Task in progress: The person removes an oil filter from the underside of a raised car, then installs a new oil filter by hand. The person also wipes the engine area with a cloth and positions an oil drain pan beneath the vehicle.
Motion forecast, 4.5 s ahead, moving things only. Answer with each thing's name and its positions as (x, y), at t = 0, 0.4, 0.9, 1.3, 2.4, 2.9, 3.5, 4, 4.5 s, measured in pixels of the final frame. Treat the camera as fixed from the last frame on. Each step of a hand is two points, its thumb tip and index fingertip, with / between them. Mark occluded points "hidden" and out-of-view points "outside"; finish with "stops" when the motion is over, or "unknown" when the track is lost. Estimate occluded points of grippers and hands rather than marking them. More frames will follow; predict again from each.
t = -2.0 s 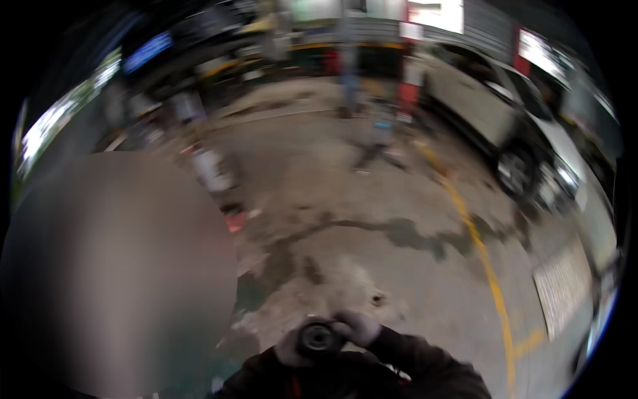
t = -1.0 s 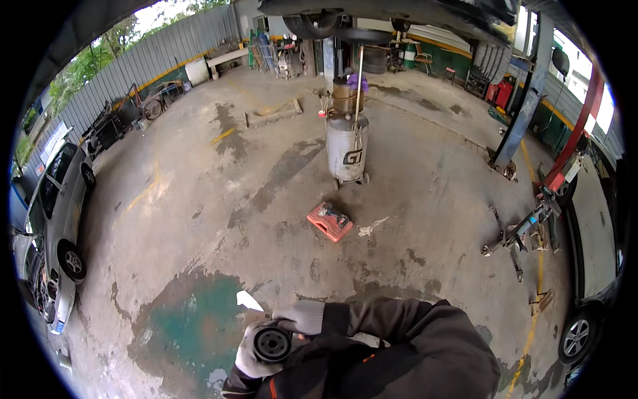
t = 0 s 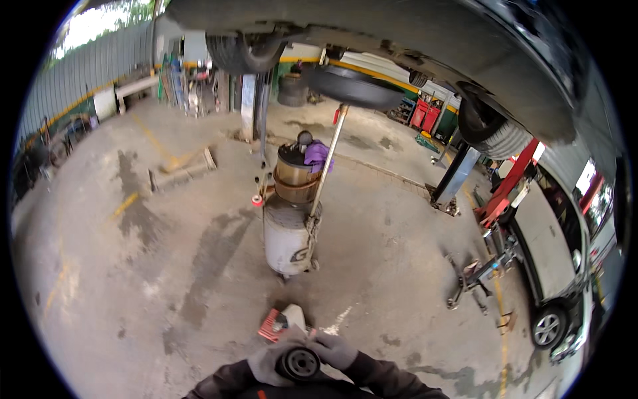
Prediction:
black oil filter: (300, 364) (255, 278) (228, 175) (238, 178) (253, 164) (255, 172) (245, 165) (232, 143) (227, 134)
green and white cardboard box: (293, 328) (250, 244) (232, 161) (243, 170) (257, 157) (258, 165) (247, 156) (232, 127) (226, 119)
crumpled clear plastic film: hidden hidden (361, 63) (410, 31) (405, 32) (404, 31) (404, 33) (244, 104) (232, 123)
left hand: (294, 382)/(306, 346) (246, 297)/(260, 260) (227, 188)/(235, 170) (233, 188)/(243, 178) (251, 172)/(259, 165) (252, 181)/(259, 173) (244, 173)/(249, 163) (230, 153)/(233, 131) (226, 144)/(229, 122)
right hand: (308, 343)/(305, 344) (265, 262)/(265, 265) (362, 62)/(367, 69) (407, 32)/(417, 33) (403, 37)/(406, 32) (402, 36)/(408, 32) (401, 38)/(410, 34) (244, 103)/(247, 102) (233, 119)/(237, 124)

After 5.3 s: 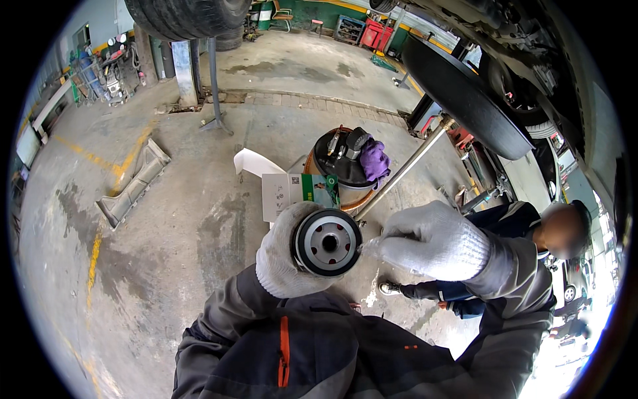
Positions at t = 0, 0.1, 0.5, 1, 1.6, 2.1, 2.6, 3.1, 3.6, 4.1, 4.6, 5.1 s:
black oil filter: (328, 242) (328, 242) (328, 248) (276, 217) (299, 199) (305, 190) (307, 190) (313, 236) (306, 253) (304, 250) (311, 254) (314, 253)
green and white cardboard box: (297, 194) (298, 194) (297, 199) (318, 225) (333, 198) (334, 194) (288, 169) (264, 180) (248, 196) (249, 192) (257, 193) (259, 192)
crumpled clear plastic film: (371, 247) (372, 238) (371, 251) (519, 68) (516, 28) (516, 26) (523, 45) (359, 209) (335, 235) (332, 221) (326, 220) (337, 229)
left hand: (339, 263)/(319, 211) (338, 265)/(319, 211) (340, 273)/(318, 214) (270, 235)/(286, 202) (310, 229)/(312, 187) (309, 214)/(313, 179) (328, 216)/(304, 174) (337, 254)/(291, 201) (331, 270)/(281, 217) (330, 265)/(282, 214) (330, 270)/(287, 214) (334, 266)/(292, 215)
right hand: (388, 246)/(387, 247) (389, 244)/(388, 245) (389, 251)/(388, 251) (522, 77)/(522, 75) (513, 32)/(516, 27) (512, 30)/(520, 30) (523, 50)/(524, 41) (376, 217)/(375, 208) (351, 239)/(364, 231) (346, 220)/(368, 217) (339, 222)/(365, 211) (352, 226)/(367, 216)

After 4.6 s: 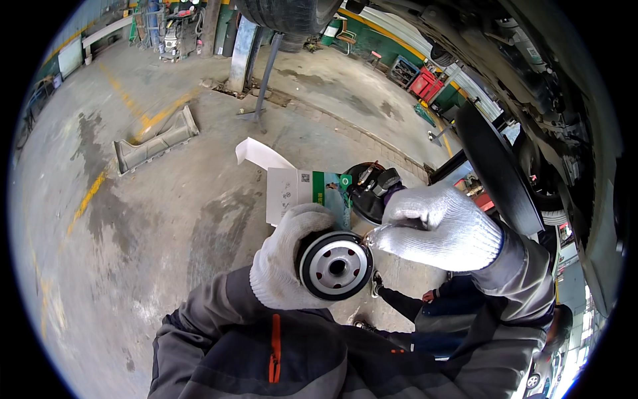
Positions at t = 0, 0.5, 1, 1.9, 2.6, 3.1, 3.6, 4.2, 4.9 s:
black oil filter: (336, 265) (339, 265) (340, 256) (308, 227) (321, 207) (329, 205) (359, 214) (388, 241) (386, 247)
green and white cardboard box: (306, 194) (308, 194) (308, 192) (335, 208) (349, 214) (355, 210) (338, 176) (363, 174) (363, 176)
crumpled clear plastic film: (368, 238) (373, 250) (381, 262) (458, 169) (559, 118) (559, 117) (562, 136) (432, 232) (428, 231)
left hand: (345, 286)/(330, 223) (350, 284)/(334, 224) (354, 277)/(335, 216) (322, 267)/(314, 201) (326, 237)/(335, 198) (332, 236)/(344, 197) (365, 247)/(345, 184) (392, 262)/(387, 198) (388, 269)/(384, 201)
right hand: (381, 243)/(401, 241) (388, 250)/(401, 246) (393, 263)/(408, 259) (471, 165)/(474, 169) (556, 120)/(561, 122) (556, 118)/(562, 120) (555, 138)/(559, 134) (442, 239)/(443, 240) (440, 234)/(440, 237)

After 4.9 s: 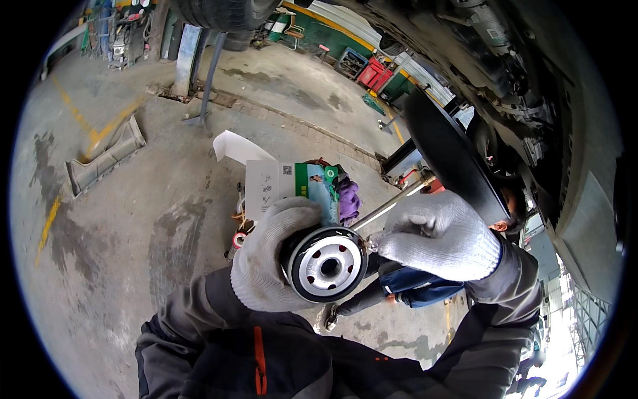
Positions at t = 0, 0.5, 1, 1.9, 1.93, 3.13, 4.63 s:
black oil filter: (326, 264) (329, 272) (328, 274) (324, 274) (325, 274) (323, 263) (293, 257)
green and white cardboard box: (290, 187) (301, 193) (302, 193) (293, 198) (293, 198) (276, 200) (273, 206)
crumpled clear plastic film: (372, 243) (365, 243) (376, 254) (373, 268) (374, 267) (367, 261) (441, 180)
left hand: (334, 285)/(316, 215) (333, 294)/(325, 222) (330, 298)/(323, 227) (332, 296)/(314, 228) (333, 296)/(314, 228) (327, 288)/(308, 224) (316, 289)/(289, 220)
right hand: (386, 247)/(388, 248) (374, 244)/(387, 247) (389, 262)/(401, 254) (387, 280)/(391, 275) (388, 279)/(392, 274) (382, 260)/(390, 256) (446, 189)/(447, 194)

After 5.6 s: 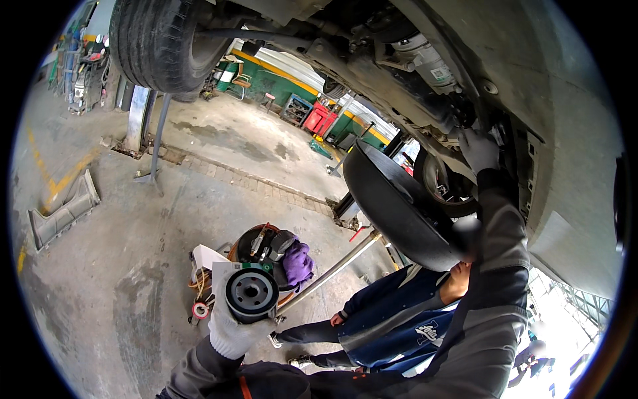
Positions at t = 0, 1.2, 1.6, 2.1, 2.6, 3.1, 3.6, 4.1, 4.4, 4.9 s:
black oil filter: (251, 293) (268, 359) (265, 382) (267, 381) (268, 382) (271, 387) (279, 385) (236, 341) (225, 317) (241, 294)
green and white cardboard box: (236, 272) (229, 298) (221, 319) (216, 317) (218, 320) (222, 331) (234, 330) (278, 356) (254, 322) (270, 302)
crumpled clear plastic film: (463, 131) (340, 361) (310, 385) (313, 372) (314, 377) (318, 396) outside (456, 169) (467, 136) (468, 133)
left hand: (271, 319)/(249, 276) (281, 374)/(251, 321) (278, 396)/(249, 345) (279, 389)/(251, 345) (281, 390)/(251, 346) (285, 397)/(252, 354) (291, 397)/(259, 351) (230, 359)/(249, 328) (216, 337)/(230, 291) (239, 306)/(250, 275)
right hand: (461, 134)/(468, 135) (356, 370)/(352, 363) (323, 391)/(327, 391) (324, 378)/(331, 380) (326, 382)/(333, 378) (329, 393)/(340, 393) outside (457, 172)/(463, 173) (465, 139)/(469, 137) (466, 134)/(472, 136)

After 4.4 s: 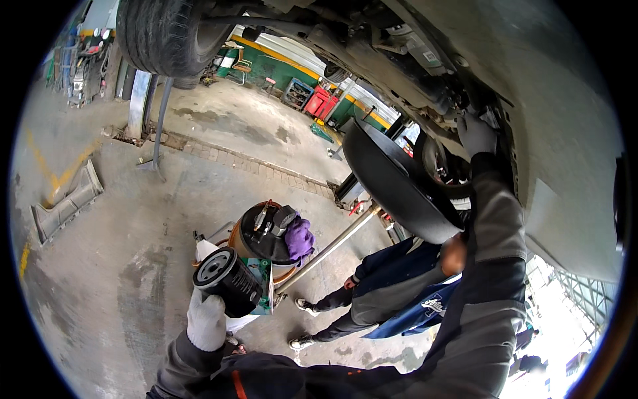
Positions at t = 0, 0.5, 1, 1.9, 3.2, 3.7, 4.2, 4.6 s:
black oil filter: (227, 281) (242, 260) (270, 284) (269, 339) (243, 339) (213, 309) (200, 278) (210, 272)
green and white cardboard box: (255, 286) (270, 268) (230, 239) (210, 278) (225, 290) (243, 291) (216, 251) (218, 242)
crumpled clear plastic film: (462, 116) (462, 113) (458, 158) (310, 330) (308, 332) (430, 282) (458, 128) (456, 110)
left hand: (218, 299)/(232, 258) (240, 271)/(251, 243) (284, 310)/(255, 258) (273, 351)/(255, 305) (266, 362)/(251, 316) (215, 324)/(213, 286) (210, 301)/(201, 256) (230, 287)/(211, 258)
right hand: (459, 119)/(463, 117) (460, 114)/(467, 116) (455, 166)/(455, 168) (316, 332)/(326, 338) (320, 337)/(321, 345) (435, 288)/(435, 283) (458, 132)/(464, 133) (454, 109)/(460, 109)

